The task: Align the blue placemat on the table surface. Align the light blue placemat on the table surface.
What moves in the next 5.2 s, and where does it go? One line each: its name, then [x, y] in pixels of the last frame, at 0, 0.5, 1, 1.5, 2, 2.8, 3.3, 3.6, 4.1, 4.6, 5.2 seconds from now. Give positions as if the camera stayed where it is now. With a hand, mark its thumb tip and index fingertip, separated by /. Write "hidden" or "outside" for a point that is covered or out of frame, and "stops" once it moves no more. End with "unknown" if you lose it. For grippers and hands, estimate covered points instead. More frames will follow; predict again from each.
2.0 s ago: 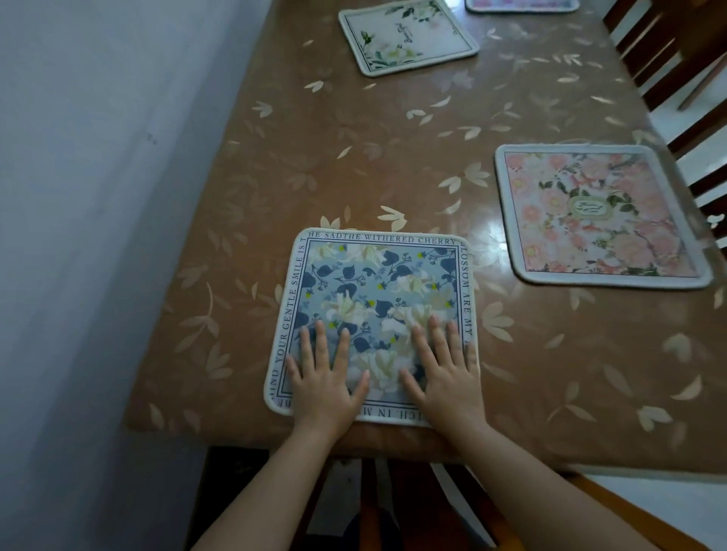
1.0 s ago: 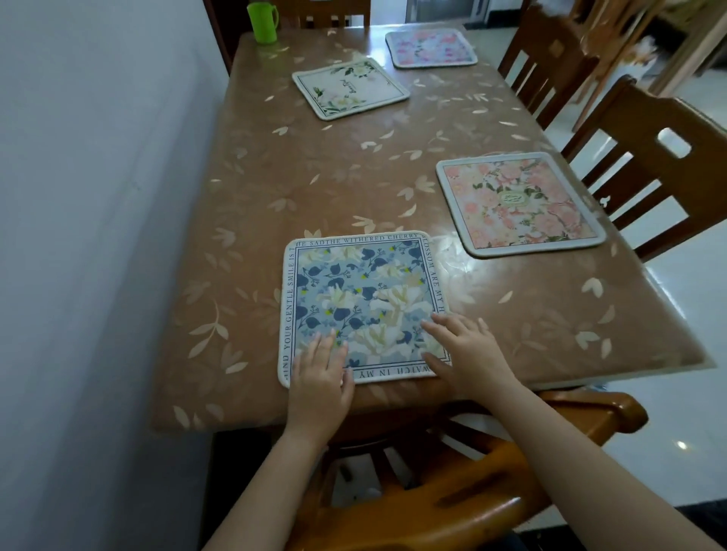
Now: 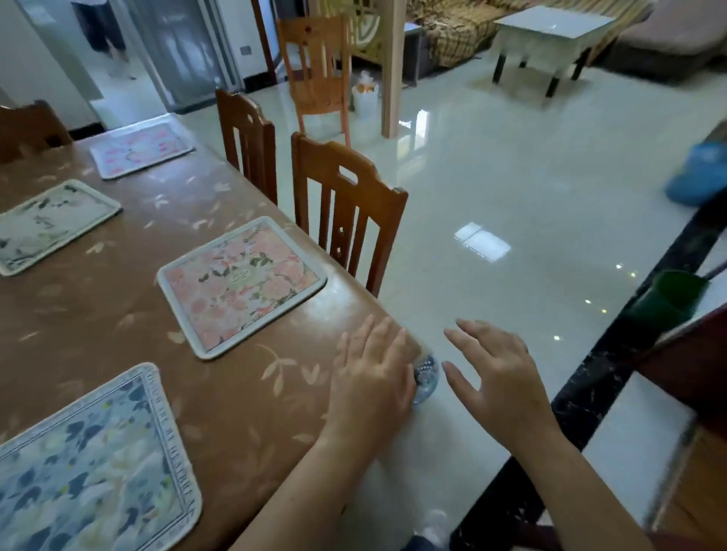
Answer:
left hand: [404, 374]/[401, 335] [529, 299]/[527, 271] [546, 213]/[545, 192] [517, 164]/[514, 146] [495, 102]/[488, 86] [351, 64]/[339, 55] [280, 54]/[267, 52] [241, 50]/[229, 46] [179, 83]/[165, 81] [168, 118]/[154, 120] [184, 143]/[170, 143]
right hand: [445, 366]/[448, 333] [572, 312]/[584, 283] [583, 200]/[588, 180] [544, 147]/[544, 132] [507, 84]/[501, 70] [354, 49]/[345, 38] [285, 46]/[276, 38] [250, 42]/[240, 36] [182, 63]/[170, 57] [165, 106]/[150, 101] [184, 137]/[165, 138]

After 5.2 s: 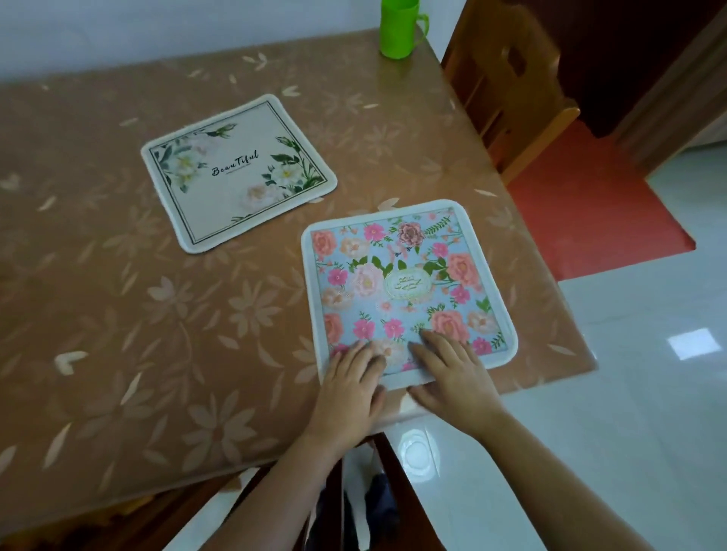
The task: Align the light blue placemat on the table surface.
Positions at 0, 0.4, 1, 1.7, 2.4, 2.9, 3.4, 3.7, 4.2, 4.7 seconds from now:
light blue placemat with pink roses: [407, 286] [408, 286] [401, 285] [346, 302] [336, 306] [322, 312] [316, 316] [291, 318] [270, 324] [270, 326]
left hand: [381, 392]/[382, 361] [389, 391]/[391, 364] [373, 370]/[372, 362] [329, 379]/[329, 368] [280, 382]/[286, 374] [291, 400]/[294, 382] [259, 420]/[263, 420] [215, 420]/[217, 419] [202, 434]/[203, 426] [224, 438]/[217, 433]
right hand: [415, 399]/[420, 351] [418, 385]/[425, 351] [435, 369]/[439, 351] [341, 378]/[346, 376] [361, 383]/[363, 379] [307, 394]/[312, 391] [368, 397]/[367, 379] [340, 400]/[339, 381] [323, 407]/[322, 385] [324, 410]/[334, 399]

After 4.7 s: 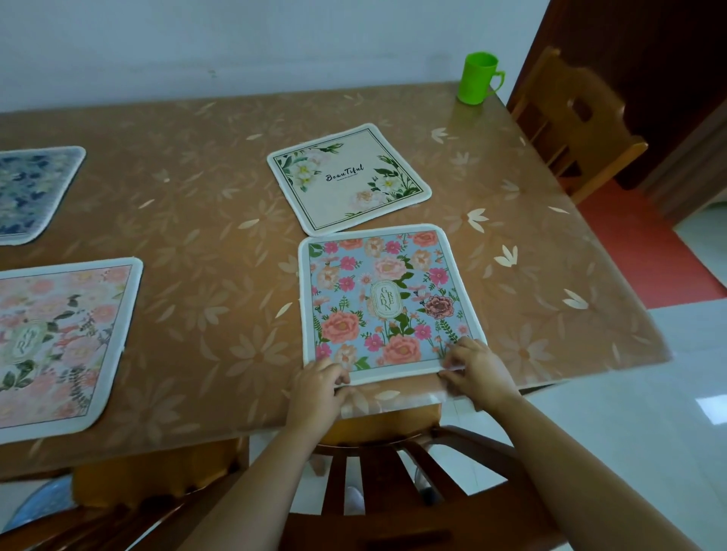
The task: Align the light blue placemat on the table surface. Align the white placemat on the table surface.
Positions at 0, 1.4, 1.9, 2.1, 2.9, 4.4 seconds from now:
left hand: [352, 387]/[347, 381] [367, 278]/[359, 253] [369, 287]/[351, 260] [377, 320]/[360, 288] [443, 369]/[431, 336] outside
right hand: [440, 370]/[446, 362] [377, 278]/[374, 246] [393, 287]/[399, 256] [403, 322]/[413, 287] [457, 367]/[460, 326] outside

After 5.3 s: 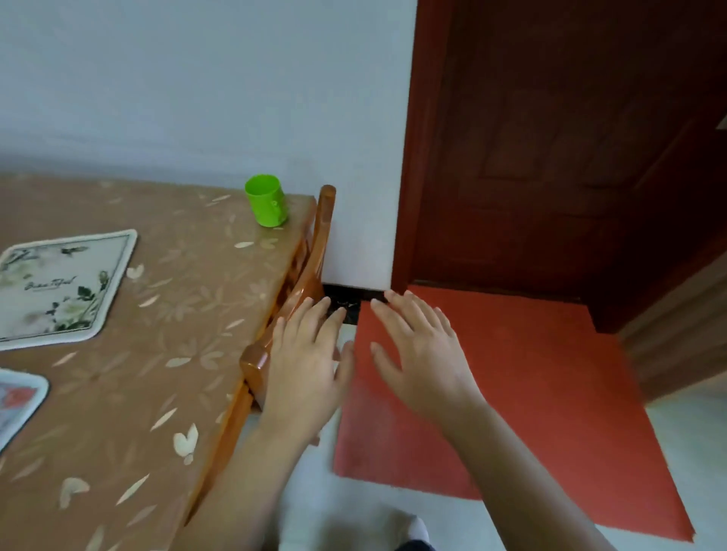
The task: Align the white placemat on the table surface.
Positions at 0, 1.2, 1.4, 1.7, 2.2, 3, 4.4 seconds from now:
white floral placemat with 'Beautiful' lettering: [55, 287] [55, 287] [55, 287] [55, 287] [57, 284] [58, 281] [155, 300]
left hand: [346, 337]/[339, 313] [116, 289]/[100, 281] [109, 297]/[88, 286] [124, 307]/[99, 300] [119, 308]/[98, 306] [103, 307]/[99, 304] [232, 273]/[223, 268]
right hand: [371, 340]/[372, 295] [149, 251]/[127, 232] [127, 257]/[103, 244] [123, 265]/[100, 257] [130, 293]/[110, 286] [117, 295]/[108, 291] [219, 261]/[213, 269]

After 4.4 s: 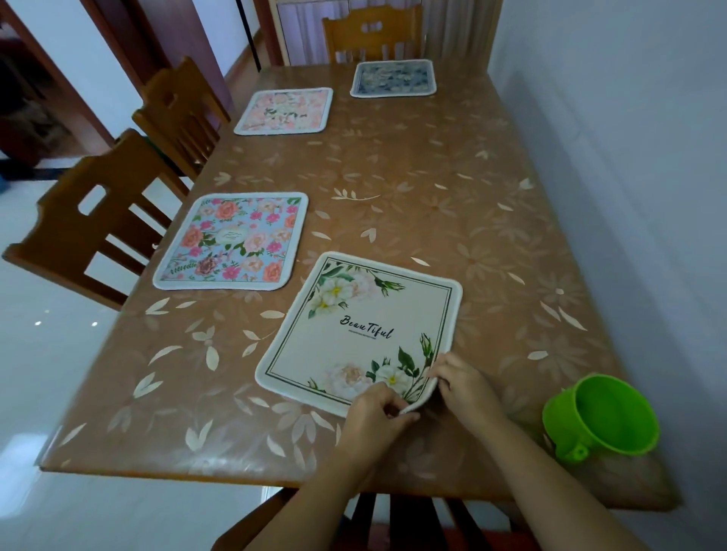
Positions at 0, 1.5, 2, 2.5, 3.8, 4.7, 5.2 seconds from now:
white floral placemat with 'Beautiful' lettering: [366, 329] [380, 334] [396, 345] [397, 345] [398, 351] stops
left hand: [416, 414]/[405, 412] [381, 409]/[381, 406] [391, 424]/[393, 421] [379, 426]/[379, 420] [378, 434]/[380, 432] [391, 425]/[379, 380] [396, 361]/[390, 324]
right hand: [439, 379]/[424, 376] [438, 416]/[434, 411] [462, 434]/[458, 429] [467, 437]/[460, 430] [465, 445]/[467, 444] [446, 427]/[454, 405] [404, 363]/[409, 321]

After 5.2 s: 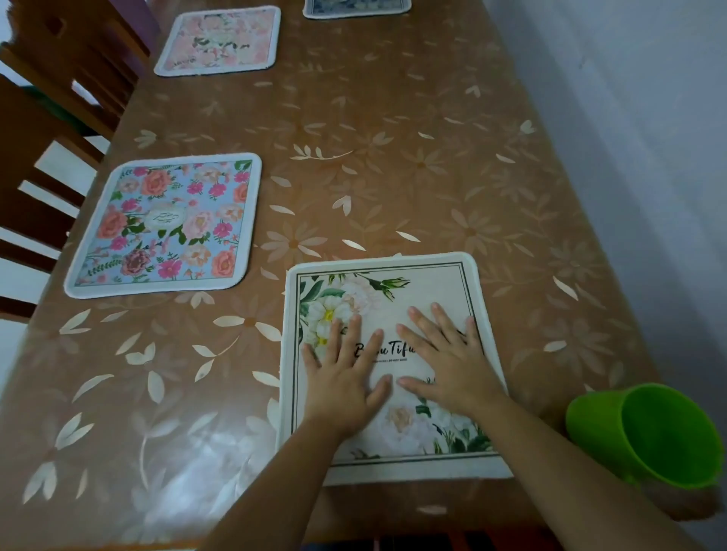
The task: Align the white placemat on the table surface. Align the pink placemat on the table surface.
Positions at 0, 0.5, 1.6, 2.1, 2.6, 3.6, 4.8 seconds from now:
left hand: [388, 372]/[378, 326] [372, 283]/[354, 250] [375, 451]/[346, 386] [360, 441]/[338, 382] outside outside outside
right hand: [398, 376]/[400, 321] [401, 278]/[417, 242] [440, 470]/[452, 398] [401, 445]/[409, 387] outside/[165, 533] outside outside

